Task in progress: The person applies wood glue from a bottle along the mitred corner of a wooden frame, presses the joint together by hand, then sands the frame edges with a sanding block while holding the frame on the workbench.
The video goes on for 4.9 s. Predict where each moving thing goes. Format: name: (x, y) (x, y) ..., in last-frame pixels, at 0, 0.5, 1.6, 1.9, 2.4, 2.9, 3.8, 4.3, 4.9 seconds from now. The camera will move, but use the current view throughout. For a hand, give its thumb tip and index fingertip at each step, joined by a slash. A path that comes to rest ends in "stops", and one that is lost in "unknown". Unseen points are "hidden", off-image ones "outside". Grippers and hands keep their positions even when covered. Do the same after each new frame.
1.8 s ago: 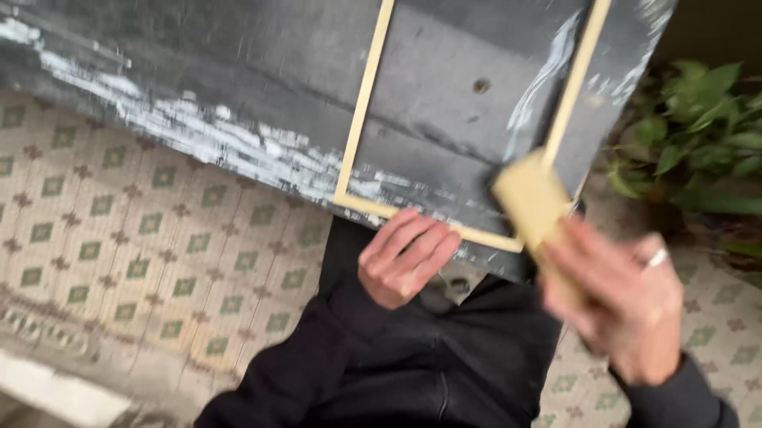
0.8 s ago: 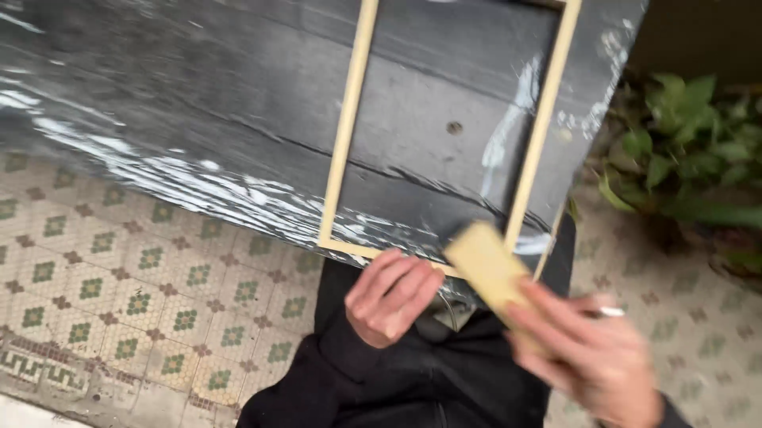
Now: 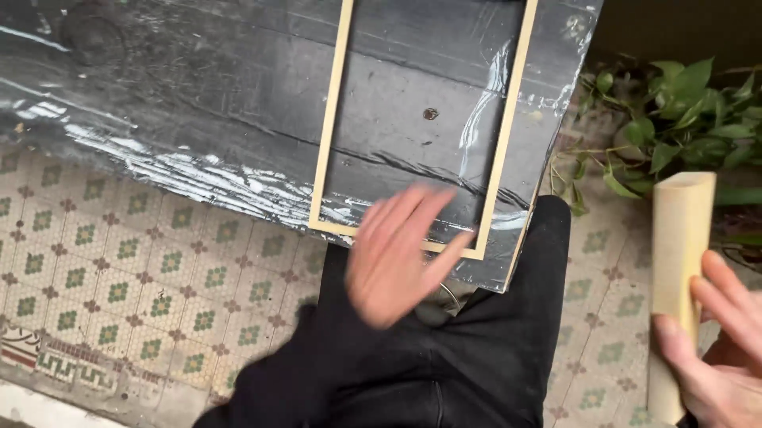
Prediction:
rectangular wooden frame: (423, 114) (413, 151) (383, 160) (379, 164) (382, 163) (387, 161) (398, 151) (396, 154) (378, 164)
yellow sanding block: (679, 291) (644, 301) (487, 250) (494, 273) (486, 268) (492, 275) (496, 233) (509, 233) (470, 271)
left hand: (466, 229)/(448, 186) (429, 251)/(443, 217) (422, 262)/(436, 254) (422, 263)/(435, 252) (423, 259)/(437, 252) (427, 258)/(441, 250) (426, 264)/(443, 253) (423, 267)/(440, 256) (421, 267)/(433, 255)
right hand: (655, 323)/(689, 289) (624, 326)/(663, 293) (508, 300)/(503, 266) (507, 307)/(502, 274) (503, 300)/(500, 265) (507, 305)/(503, 269) (509, 297)/(503, 262) (506, 294)/(504, 264) (500, 309)/(493, 276)

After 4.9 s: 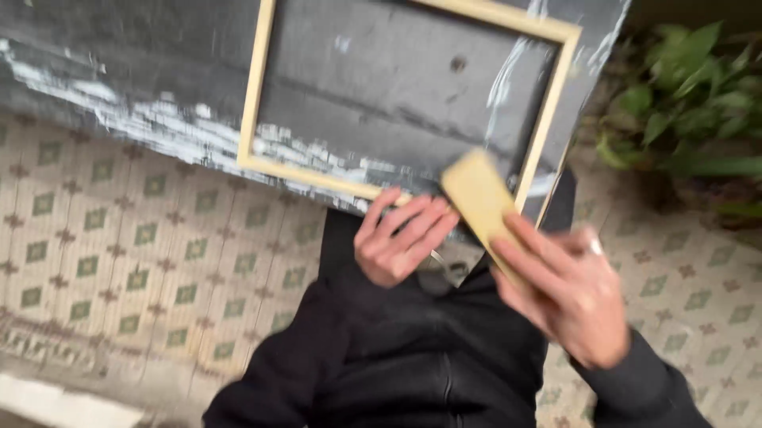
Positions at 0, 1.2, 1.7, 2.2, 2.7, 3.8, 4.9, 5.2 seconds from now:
rectangular wooden frame: (407, 103) (431, 95) (426, 101) (416, 100) (422, 97) (424, 94) stops
yellow sanding block: (495, 226) (557, 193) (556, 210) (540, 216) (543, 221) (553, 194) (544, 194) (535, 187)
right hand: (523, 266)/(523, 230) (534, 257)/(538, 220) (538, 261)/(540, 225) (530, 261)/(535, 219) (537, 263)/(538, 222) (533, 258)/(539, 218) (527, 257)/(530, 218) (528, 255)/(534, 217)

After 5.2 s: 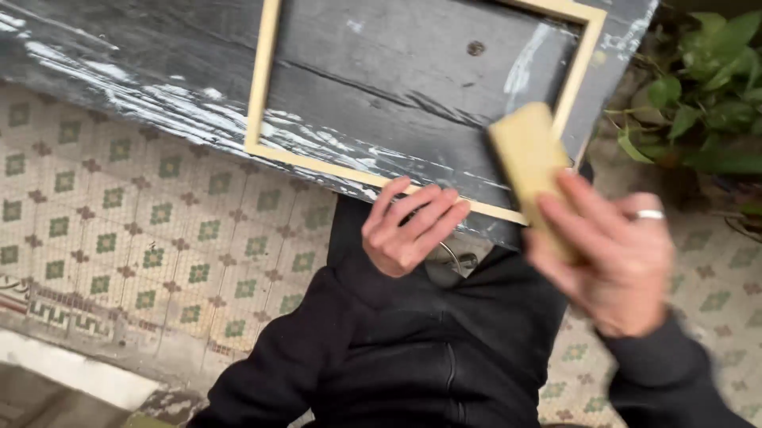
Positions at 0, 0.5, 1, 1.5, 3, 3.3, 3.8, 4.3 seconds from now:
rectangular wooden frame: (421, 90) (415, 104) (409, 97) (411, 97) (406, 96) (406, 96) (407, 107) (443, 98)
yellow sanding block: (541, 187) (556, 207) (548, 222) (538, 230) (650, 278) (646, 288) (652, 274) (552, 238)
left hand: (443, 223)/(460, 209) (438, 231)/(454, 216) (435, 232)/(452, 220) (435, 233)/(451, 219) (506, 277)/(509, 267) (539, 254)/(525, 211) (433, 266)/(448, 230) (447, 246)/(460, 227)
right hand: (533, 256)/(540, 218) (538, 272)/(537, 233) (539, 277)/(541, 239) (535, 279)/(535, 235) (623, 310)/(673, 273) (622, 314)/(667, 278) (652, 302)/(684, 256) (553, 282)/(574, 239)

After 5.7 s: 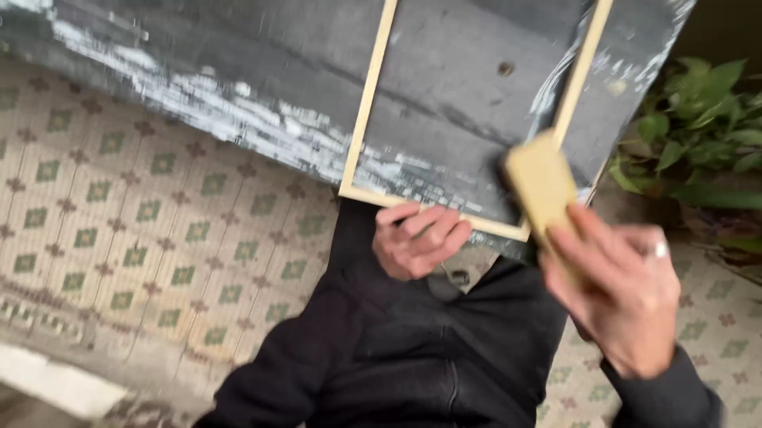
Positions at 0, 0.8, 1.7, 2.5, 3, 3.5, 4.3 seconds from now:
yellow sanding block: (552, 214) (552, 209) (526, 242) (530, 233) (525, 245) (509, 242) (499, 241)
left hand: (457, 224)/(467, 220) (457, 235)/(469, 226) (452, 232)/(464, 225) (450, 232)/(462, 225) (452, 230)/(462, 224) (448, 233)/(463, 222) (445, 239)/(460, 226)
right hand: (533, 273)/(535, 238) (541, 274)/(543, 241) (530, 276)/(529, 240) (521, 280)/(523, 243) (524, 280)/(523, 246) (527, 279)/(522, 241) (521, 281)/(517, 242)

